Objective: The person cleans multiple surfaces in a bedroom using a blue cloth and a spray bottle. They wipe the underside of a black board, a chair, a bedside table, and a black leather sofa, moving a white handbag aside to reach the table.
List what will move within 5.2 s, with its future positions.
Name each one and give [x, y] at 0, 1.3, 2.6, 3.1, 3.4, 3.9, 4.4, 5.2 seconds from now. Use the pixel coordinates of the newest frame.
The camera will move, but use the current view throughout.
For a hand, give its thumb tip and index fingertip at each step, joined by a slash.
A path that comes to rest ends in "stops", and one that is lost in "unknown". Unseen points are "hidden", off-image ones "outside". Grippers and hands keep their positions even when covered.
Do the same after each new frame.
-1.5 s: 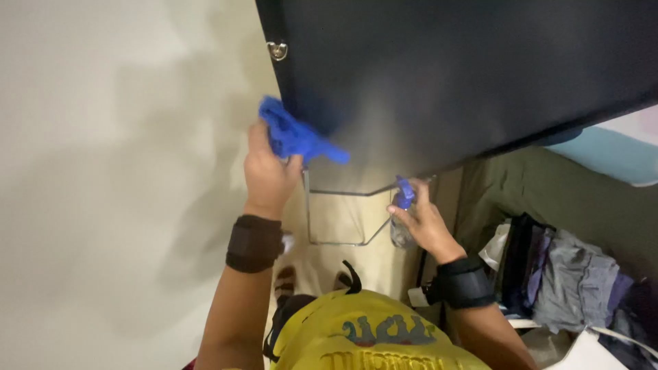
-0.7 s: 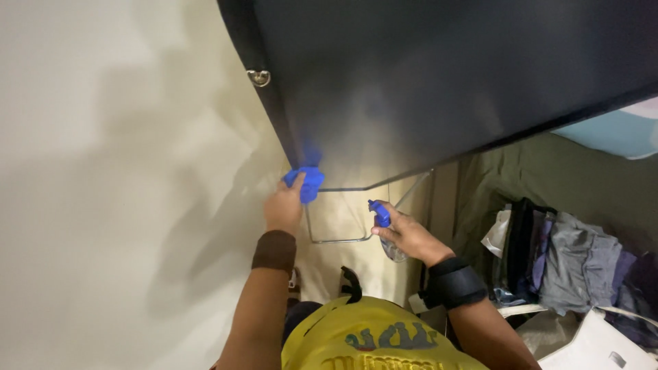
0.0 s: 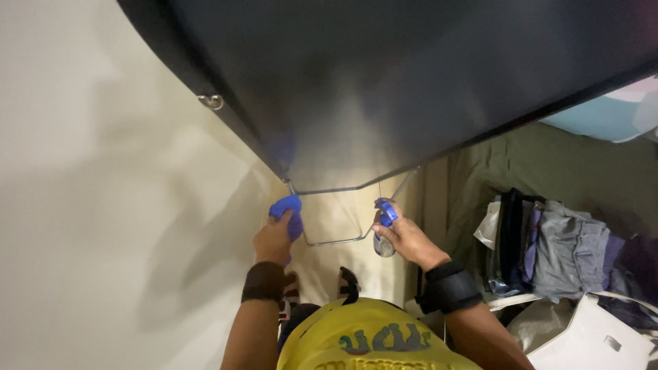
blue cloth: [288, 213] [292, 178] [395, 165] [279, 183] [363, 173] [299, 186] [369, 175] [394, 167]
clear spray bottle with blue trigger: [385, 226] [440, 197] [458, 181] [456, 179] [453, 179] [452, 181] [452, 180] [455, 191]
left hand: [286, 228]/[290, 210] [295, 204]/[294, 184] [410, 187]/[413, 180] [306, 199]/[304, 181] [382, 186]/[385, 175] [318, 197]/[314, 187] [380, 186]/[386, 179] [410, 186]/[412, 169]
right hand: [373, 227]/[379, 203] [431, 199]/[436, 176] [452, 184]/[439, 162] [450, 183]/[441, 164] [446, 183]/[434, 161] [444, 185]/[433, 161] [444, 186]/[431, 162] [449, 196]/[436, 179]

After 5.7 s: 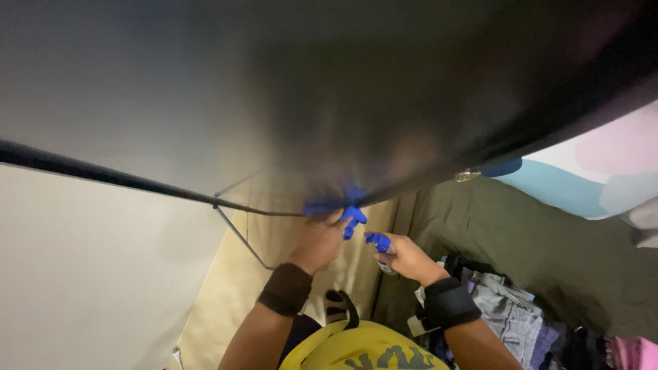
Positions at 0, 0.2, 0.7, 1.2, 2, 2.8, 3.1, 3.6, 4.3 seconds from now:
blue cloth: [339, 214] [327, 215] [280, 210] [235, 209] [230, 202] [348, 197] [339, 207] [214, 178] [258, 179]
clear spray bottle with blue trigger: [383, 252] [381, 253] [372, 254] [369, 253] [368, 250] [378, 253] [386, 253] [377, 242] [364, 234]
left hand: [337, 232]/[348, 215] [319, 232]/[327, 213] [297, 224]/[292, 220] [240, 227]/[231, 208] [225, 218]/[209, 202] [383, 226]/[383, 226] [362, 235]/[372, 229] [232, 198]/[206, 182] [284, 198]/[295, 190]
right hand: [374, 257]/[366, 237] [373, 258]/[363, 239] [365, 259]/[356, 240] [361, 259]/[353, 241] [360, 256]/[353, 237] [370, 257]/[368, 246] [378, 255]/[373, 234] [371, 244]/[365, 223] [361, 237]/[356, 221]

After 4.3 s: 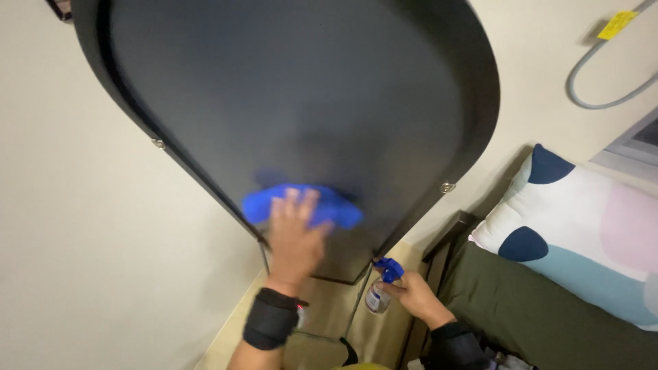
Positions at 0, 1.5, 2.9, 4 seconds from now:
blue cloth: [302, 208] [234, 204] [269, 251] [269, 250]
clear spray bottle with blue trigger: [382, 286] [312, 282] [310, 308] [327, 320]
left hand: [319, 226]/[329, 221] [242, 215]/[235, 200] [260, 260]/[272, 251] [258, 260]/[270, 252]
right hand: [380, 287]/[377, 272] [303, 286]/[309, 263] [301, 309]/[309, 288] [318, 322]/[324, 305]

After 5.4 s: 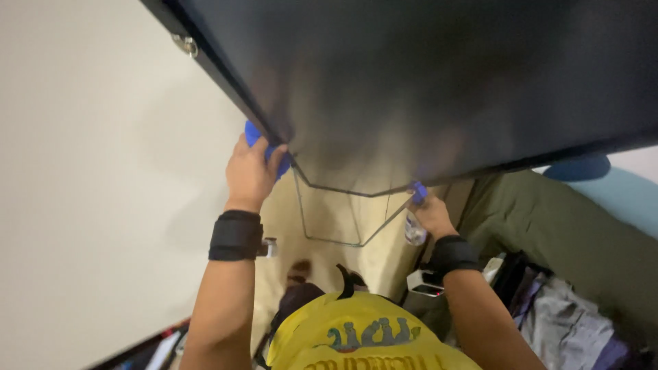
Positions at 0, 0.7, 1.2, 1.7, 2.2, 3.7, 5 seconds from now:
blue cloth: [265, 146] [258, 147] [264, 150] [278, 133] [280, 126] [236, 104] [341, 175]
clear spray bottle with blue trigger: [416, 216] [399, 236] [402, 227] [409, 229] [403, 225] [369, 206] [353, 235]
black arched board with metal stand: [396, 82] [363, 77] [410, 75] [438, 73] [441, 66] [352, 29] [315, 68]
left hand: [284, 148]/[269, 144] [271, 145]/[262, 139] [282, 157]/[268, 141] [287, 152]/[281, 135] [287, 144]/[283, 128] [248, 102]/[239, 88] [322, 190]/[342, 176]
right hand: [408, 203]/[412, 192] [391, 221]/[402, 210] [397, 211]/[408, 199] [408, 212]/[424, 204] [404, 208]/[417, 203] [365, 189]/[376, 189] [343, 235]/[358, 219]

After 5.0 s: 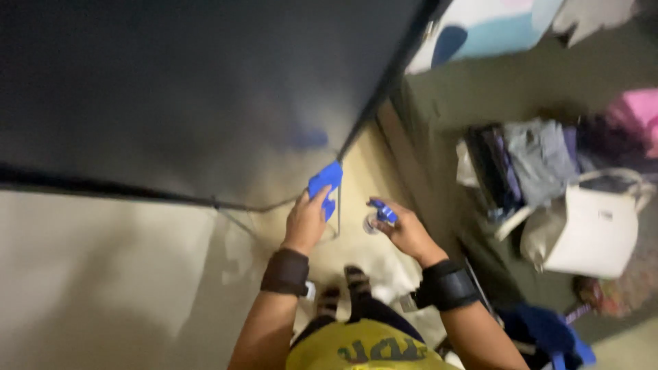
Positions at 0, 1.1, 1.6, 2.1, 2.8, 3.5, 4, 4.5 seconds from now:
blue cloth: [326, 185] [347, 234] [350, 236] [334, 233] [398, 276] [396, 292] [456, 358] outside
clear spray bottle with blue trigger: [378, 217] [406, 268] [412, 281] [405, 287] [472, 328] [468, 343] outside outside
black chair with white seat: [483, 324] [483, 324] [483, 324] [483, 324] [483, 324] [483, 324] [483, 324] outside
left hand: [323, 209]/[327, 185] [350, 256]/[356, 241] [349, 256]/[353, 246] [338, 256]/[340, 244] [399, 295]/[397, 286] [401, 315]/[397, 304] outside outside
right hand: [372, 224]/[370, 203] [398, 277]/[397, 253] [405, 288]/[408, 263] [399, 296]/[405, 271] [463, 337]/[480, 306] [460, 353]/[468, 324] outside outside

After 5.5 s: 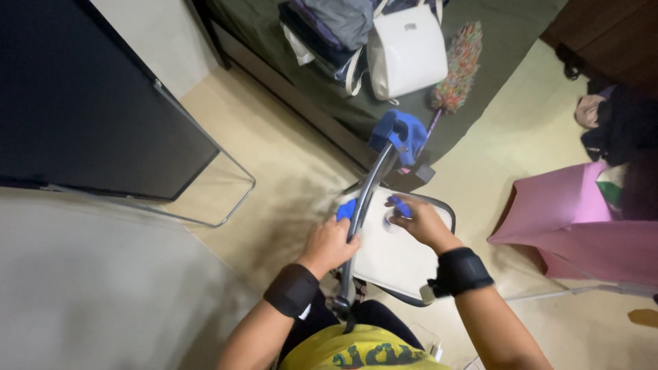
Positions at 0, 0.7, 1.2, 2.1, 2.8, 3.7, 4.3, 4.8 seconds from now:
blue cloth: [347, 212] [294, 188] [244, 160] [219, 214] [179, 271] [164, 321] [138, 336] [204, 363]
clear spray bottle with blue trigger: [397, 212] [327, 194] [292, 176] [313, 190] [318, 213] [310, 243] [316, 250] [297, 265]
black chair with white seat: [380, 247] [344, 227] [315, 202] [308, 203] [292, 223] [280, 244] [262, 257] [249, 265]
left hand: [357, 236]/[345, 232] [302, 213]/[292, 206] [259, 181]/[244, 177] [246, 228]/[236, 233] [207, 287]/[198, 282] [192, 304]/[185, 301] [169, 337]/[161, 335] outside/[218, 362]
right hand: [390, 220]/[391, 201] [325, 207]/[322, 190] [291, 186]/[286, 169] [316, 201]/[309, 189] [321, 222]/[304, 215] [314, 251]/[297, 243] [317, 257]/[301, 249] [298, 273]/[281, 265]

